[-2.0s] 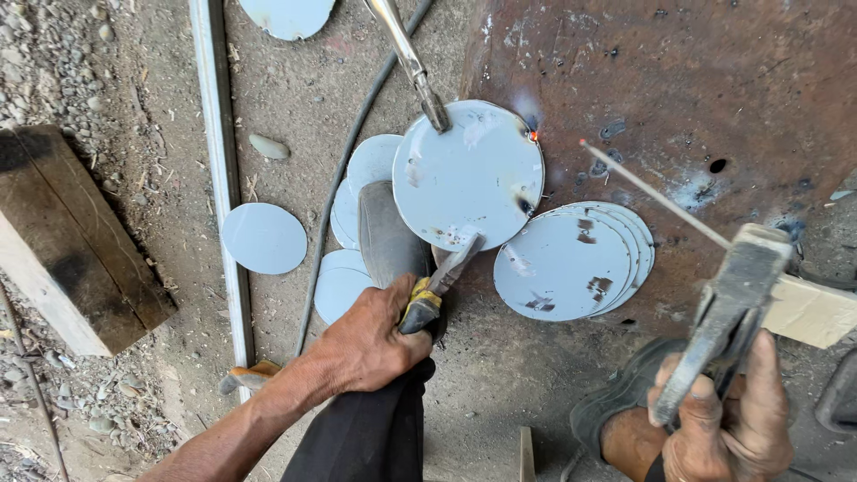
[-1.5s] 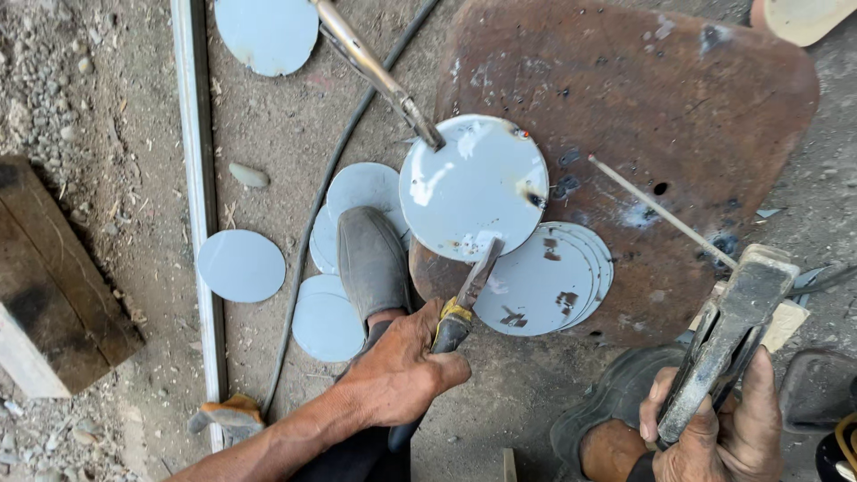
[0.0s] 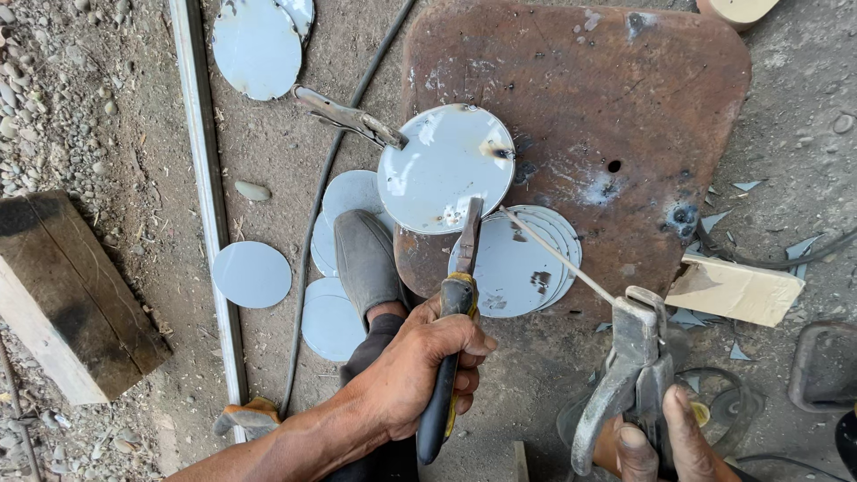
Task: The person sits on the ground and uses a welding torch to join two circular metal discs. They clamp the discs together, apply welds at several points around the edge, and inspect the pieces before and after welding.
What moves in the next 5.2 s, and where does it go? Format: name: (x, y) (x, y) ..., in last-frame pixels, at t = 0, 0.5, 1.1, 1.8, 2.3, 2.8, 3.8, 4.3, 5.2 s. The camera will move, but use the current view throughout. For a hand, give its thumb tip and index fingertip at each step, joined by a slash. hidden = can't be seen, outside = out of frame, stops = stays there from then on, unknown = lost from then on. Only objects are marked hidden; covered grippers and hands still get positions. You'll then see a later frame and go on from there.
pliers with black and yellow handles: (457, 301) (459, 302) (458, 302) (457, 303) (458, 304) (455, 302) (456, 304) (454, 303) (475, 298)
grey welding electrode holder with rod: (637, 382) (638, 373) (640, 376) (638, 375) (637, 373) (662, 379) (642, 377) (700, 389) (690, 355)
left hand: (479, 341)/(469, 331) (481, 341)/(472, 331) (482, 342)/(469, 328) (478, 343)/(469, 330) (475, 340)/(477, 346) (474, 344)/(478, 330) (479, 339)/(478, 326) (478, 342)/(479, 329) (497, 336)/(494, 317)
right hand: (649, 440)/(679, 395) (645, 432)/(677, 390) (653, 429)/(680, 388) (642, 423)/(674, 380) (645, 422)/(675, 382) (650, 428)/(676, 389) (647, 421)/(667, 386) (668, 430)/(689, 394) (668, 401)/(696, 350)

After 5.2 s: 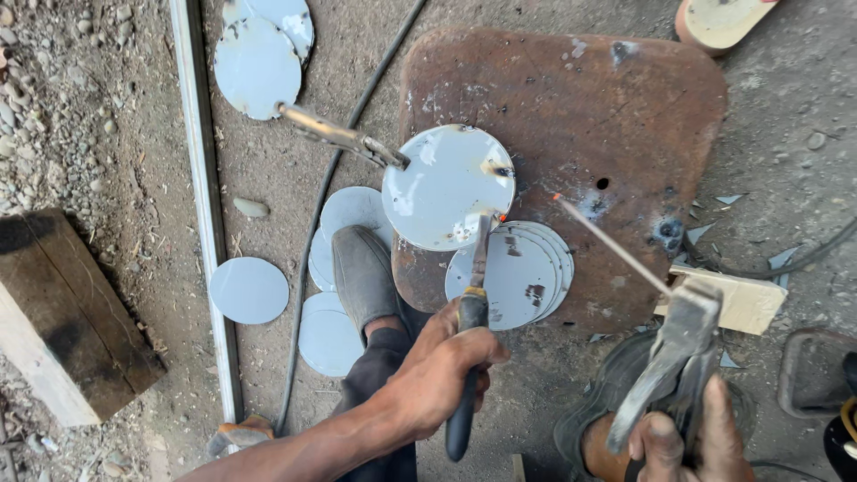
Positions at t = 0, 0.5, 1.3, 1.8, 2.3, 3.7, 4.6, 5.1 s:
pair of round metal discs with weld marks: (449, 187) (457, 184) (452, 186) (443, 179) (453, 177) (428, 168) (387, 176) (450, 211)
silver locking pliers: (345, 138) (333, 148) (329, 156) (333, 171) (345, 192) (333, 204) (294, 198) (323, 167)
pliers with black and yellow handles: (473, 312) (487, 298) (488, 303) (500, 294) (542, 270) (456, 303) (378, 303) (420, 332)
grey welding electrode holder with rod: (680, 364) (850, 266) (682, 129) (682, 129) (682, 129) (682, 129) (706, 114) (712, 104)
left hand: (495, 349)/(492, 331) (505, 331)/(507, 315) (507, 318)/(497, 328) (327, 211)/(306, 193) (341, 205)/(315, 198) (378, 276)/(393, 285) (394, 331)/(400, 336) (419, 395)/(414, 373)
right hand: (661, 410)/(686, 360) (787, 323)/(782, 299) (494, 352)/(491, 321) (479, 362)/(504, 303) (538, 322)/(543, 321) (458, 347)/(504, 299) (677, 192)/(739, 191) (690, 175)/(737, 200)

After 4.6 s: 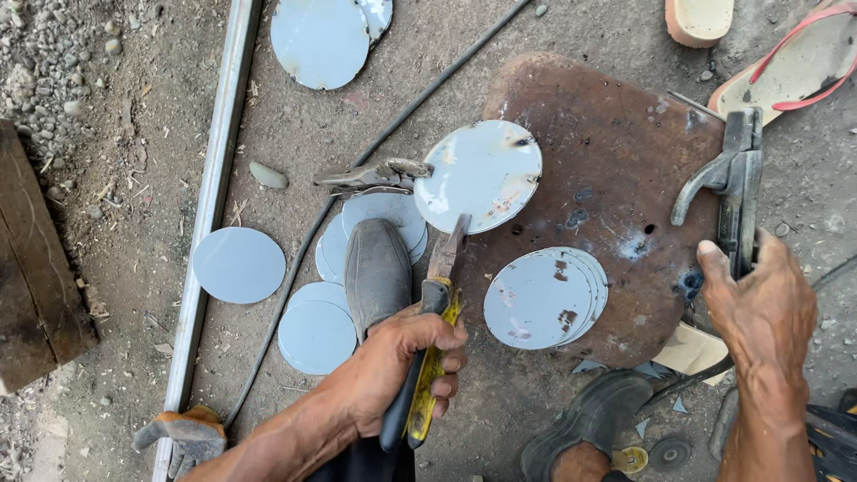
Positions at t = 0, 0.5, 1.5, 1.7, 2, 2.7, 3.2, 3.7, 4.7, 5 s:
pair of round metal discs with weld marks: (478, 177) (526, 225) (609, 199) (605, 199) (602, 197) (596, 197) (593, 198) (593, 198) (587, 198) (586, 197)
silver locking pliers: (374, 177) (410, 152) (477, 219) (476, 218) (474, 216) (470, 214) (468, 215) stops
pliers with black and yellow handles: (438, 303) (474, 340) (570, 322) (567, 320) (565, 320) (561, 321) stops
grey welding electrode holder with rod: (739, 190) (748, 183) (713, 465) (704, 436) (686, 426) (681, 422) (665, 422) (670, 420) (681, 425) (657, 421)
left hand: (457, 334)/(453, 340) (477, 404)/(455, 381) (585, 360)/(571, 358) (575, 364)/(568, 353) (575, 370)/(569, 354) (573, 369)/(564, 352) (573, 371)/(563, 353) (573, 373)/(563, 353) (572, 378)/(565, 371) (565, 371)/(567, 353)
right hand: (703, 251)/(750, 261) (718, 238)/(750, 268) outside/(717, 477) outside/(717, 466) (673, 479)/(697, 457) (673, 477)/(702, 456) (659, 475)/(684, 454) (662, 475)/(687, 453) (672, 478)/(695, 454) outside/(671, 447)

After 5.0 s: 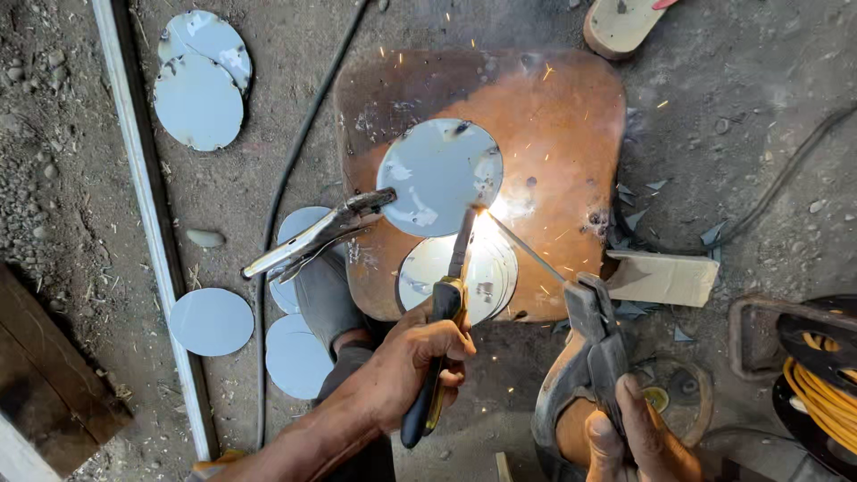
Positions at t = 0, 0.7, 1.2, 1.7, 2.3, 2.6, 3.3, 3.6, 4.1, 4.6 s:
grey welding electrode holder with rod: (597, 366) (611, 368) (600, 366) (644, 385) (617, 364) (615, 341) (603, 336) stops
left hand: (460, 348)/(470, 327) (463, 348)/(463, 330) (458, 352)/(467, 330) (458, 352)/(461, 331) (453, 351)/(456, 332) (453, 353)/(453, 336) stops
right hand: (612, 426)/(627, 386) (616, 418)/(640, 391) (610, 417)/(633, 389) (633, 425)/(665, 406) (620, 410)/(648, 386) (622, 391)/(647, 360) (613, 394)/(636, 360) stops

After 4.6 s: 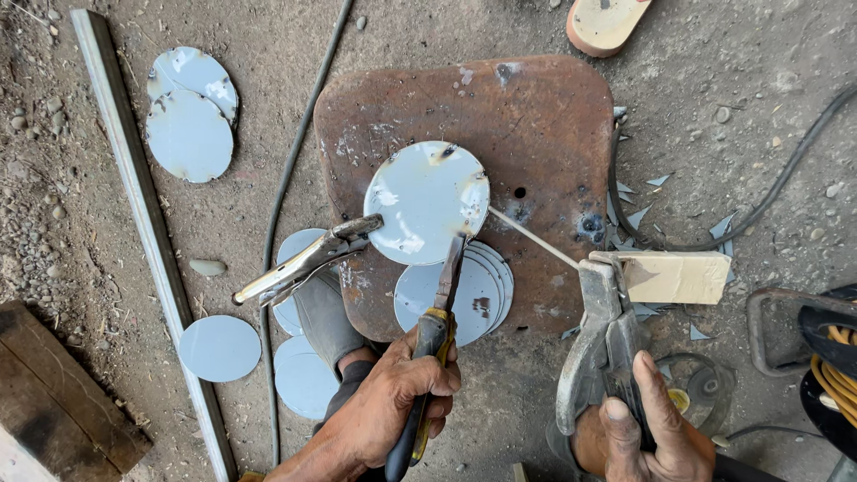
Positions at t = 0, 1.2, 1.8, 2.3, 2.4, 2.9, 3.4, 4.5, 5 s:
grey welding electrode holder with rod: (608, 344) (607, 346) (621, 353) (608, 344) (608, 342) (607, 343) (586, 365) (615, 345) (638, 348)
right hand: (619, 405)/(645, 367) (613, 404)/(639, 365) (627, 422)/(653, 374) (613, 404)/(642, 363) (616, 402)/(643, 359) (618, 404)/(640, 365) (595, 410)/(624, 373) (616, 405)/(648, 358) (636, 412)/(671, 359)

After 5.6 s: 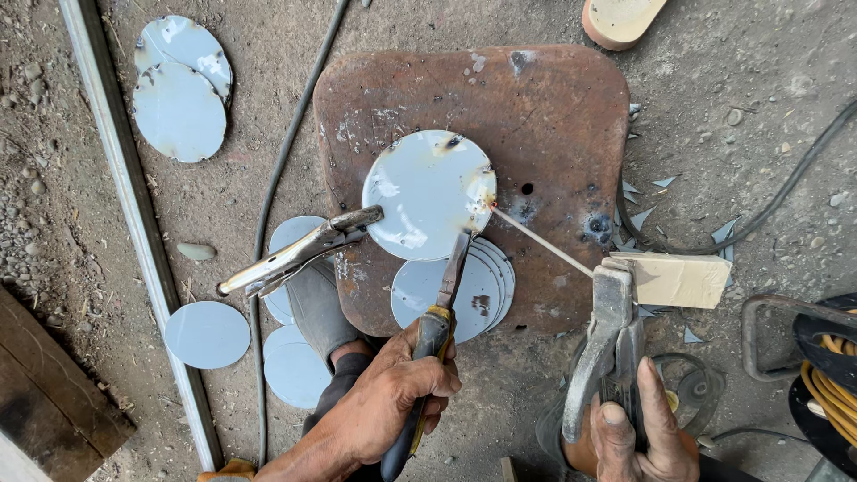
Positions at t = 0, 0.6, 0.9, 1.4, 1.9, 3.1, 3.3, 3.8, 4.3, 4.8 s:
grey welding electrode holder with rod: (615, 351) (631, 353) (617, 350) (603, 360) (632, 338) (613, 362) (610, 357) (646, 367) (614, 365) (611, 361)
right hand: (613, 408)/(644, 365) (629, 409)/(659, 366) (616, 409)/(646, 364) (605, 419)/(637, 375) (620, 404)/(648, 357) (608, 417)/(642, 374) (617, 422)/(661, 376) (635, 423)/(671, 372) (625, 420)/(655, 379) (614, 422)/(642, 373)

